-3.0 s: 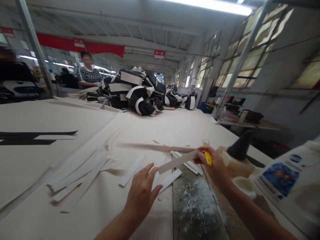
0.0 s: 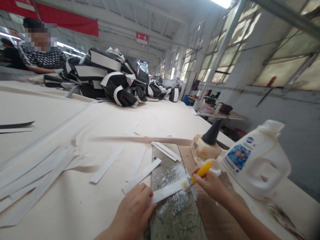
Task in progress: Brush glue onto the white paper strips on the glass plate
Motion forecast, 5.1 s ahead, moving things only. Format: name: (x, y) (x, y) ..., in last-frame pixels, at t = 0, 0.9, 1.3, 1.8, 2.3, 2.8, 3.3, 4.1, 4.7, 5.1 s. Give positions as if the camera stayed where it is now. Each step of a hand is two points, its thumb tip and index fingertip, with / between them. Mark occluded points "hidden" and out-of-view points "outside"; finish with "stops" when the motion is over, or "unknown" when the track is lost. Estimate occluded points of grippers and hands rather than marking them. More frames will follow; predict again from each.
yellow-handled glue brush: (200, 173) (185, 166) (190, 177) (203, 167) (202, 160) (194, 150) (193, 162) (189, 187) (225, 168) (235, 165)
white paper strip: (169, 191) (165, 182) (168, 192) (169, 192) (168, 191) (154, 175) (97, 154) stops
white paper strip: (164, 151) (164, 151) (164, 151) (164, 151) (164, 151) (164, 151) (164, 162) (165, 192) (169, 191) (169, 191)
left hand: (149, 203)/(152, 201) (152, 205)/(153, 190) (150, 206)/(154, 201) (148, 209)/(154, 199) (147, 207)/(153, 197) (137, 187)/(140, 177) (111, 163)/(108, 156) (146, 195)/(154, 184) (147, 209)/(153, 202) (149, 209)/(153, 203)
right hand: (194, 174)/(193, 177) (176, 169)/(177, 158) (181, 177)/(176, 174) (194, 167)/(193, 171) (194, 159)/(193, 163) (188, 151)/(185, 151) unknown

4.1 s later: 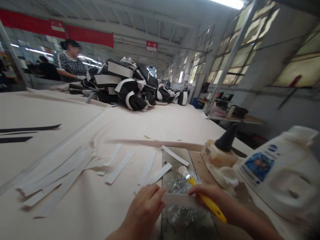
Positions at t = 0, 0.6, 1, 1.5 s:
yellow-handled glue brush: (204, 196) (245, 178) (257, 176) (225, 185)
left hand: (159, 200)/(167, 190) (160, 214)/(166, 208) (161, 215)/(165, 209) (165, 216)/(165, 209)
right hand: (199, 200)/(189, 197) (237, 175)/(231, 172) (247, 171)/(248, 182) (209, 189)/(206, 188)

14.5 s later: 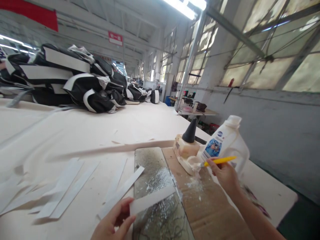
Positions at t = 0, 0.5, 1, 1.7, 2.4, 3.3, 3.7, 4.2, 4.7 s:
yellow-handled glue brush: (218, 161) (216, 157) (214, 161) (207, 167) (190, 181) (190, 171) (151, 185) (176, 182) (211, 158)
white paper strip: hidden (152, 201) (151, 197) (159, 207) (158, 209) (158, 208) (140, 192) (153, 202) (154, 204)
right hand: (208, 159)/(208, 162) (205, 156)/(206, 159) (208, 159)/(209, 163) (199, 166)/(199, 171) (181, 183)/(181, 186) (181, 175)/(179, 175) (145, 193)/(137, 179) (169, 177)/(168, 171) (203, 156)/(204, 161)

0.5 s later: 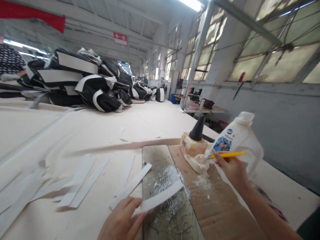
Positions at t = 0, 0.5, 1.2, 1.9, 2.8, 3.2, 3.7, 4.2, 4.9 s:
yellow-handled glue brush: (225, 155) (223, 160) (216, 165) (198, 179) (198, 169) (159, 182) (184, 179) (219, 156) hidden
white paper strip: (160, 197) (159, 193) (167, 203) (167, 205) (167, 204) (149, 187) (161, 198) stops
left hand: (141, 212)/(143, 206) (143, 204)/(144, 215) (133, 221)/(148, 211) (133, 225)/(148, 216) (136, 222)/(149, 210) (133, 214)/(139, 193) (141, 221)/(147, 215) (143, 226)/(148, 222) (140, 223)/(147, 216)
right hand: (214, 154)/(214, 157) (216, 157)/(218, 161) (207, 164)/(207, 169) (189, 181)/(189, 184) (189, 172)/(186, 173) (154, 188)/(146, 175) (176, 174)/(175, 168) (211, 154)/(212, 159) unknown

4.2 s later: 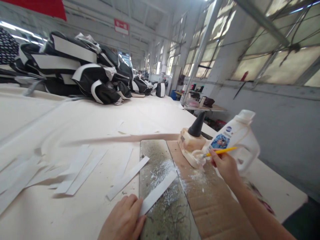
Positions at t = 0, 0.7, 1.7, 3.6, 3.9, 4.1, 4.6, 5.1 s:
yellow-handled glue brush: (218, 152) hidden (187, 163) (138, 134) (157, 141) (185, 170) (215, 171) (215, 152)
white paper strip: (158, 191) (158, 191) (158, 189) (101, 167) stops
white paper strip: (119, 127) (119, 127) (119, 127) (131, 134) (143, 144) (149, 179) (159, 193) (154, 191)
left hand: (139, 214)/(144, 211) (136, 211)/(143, 205) (134, 211)/(142, 203) unknown

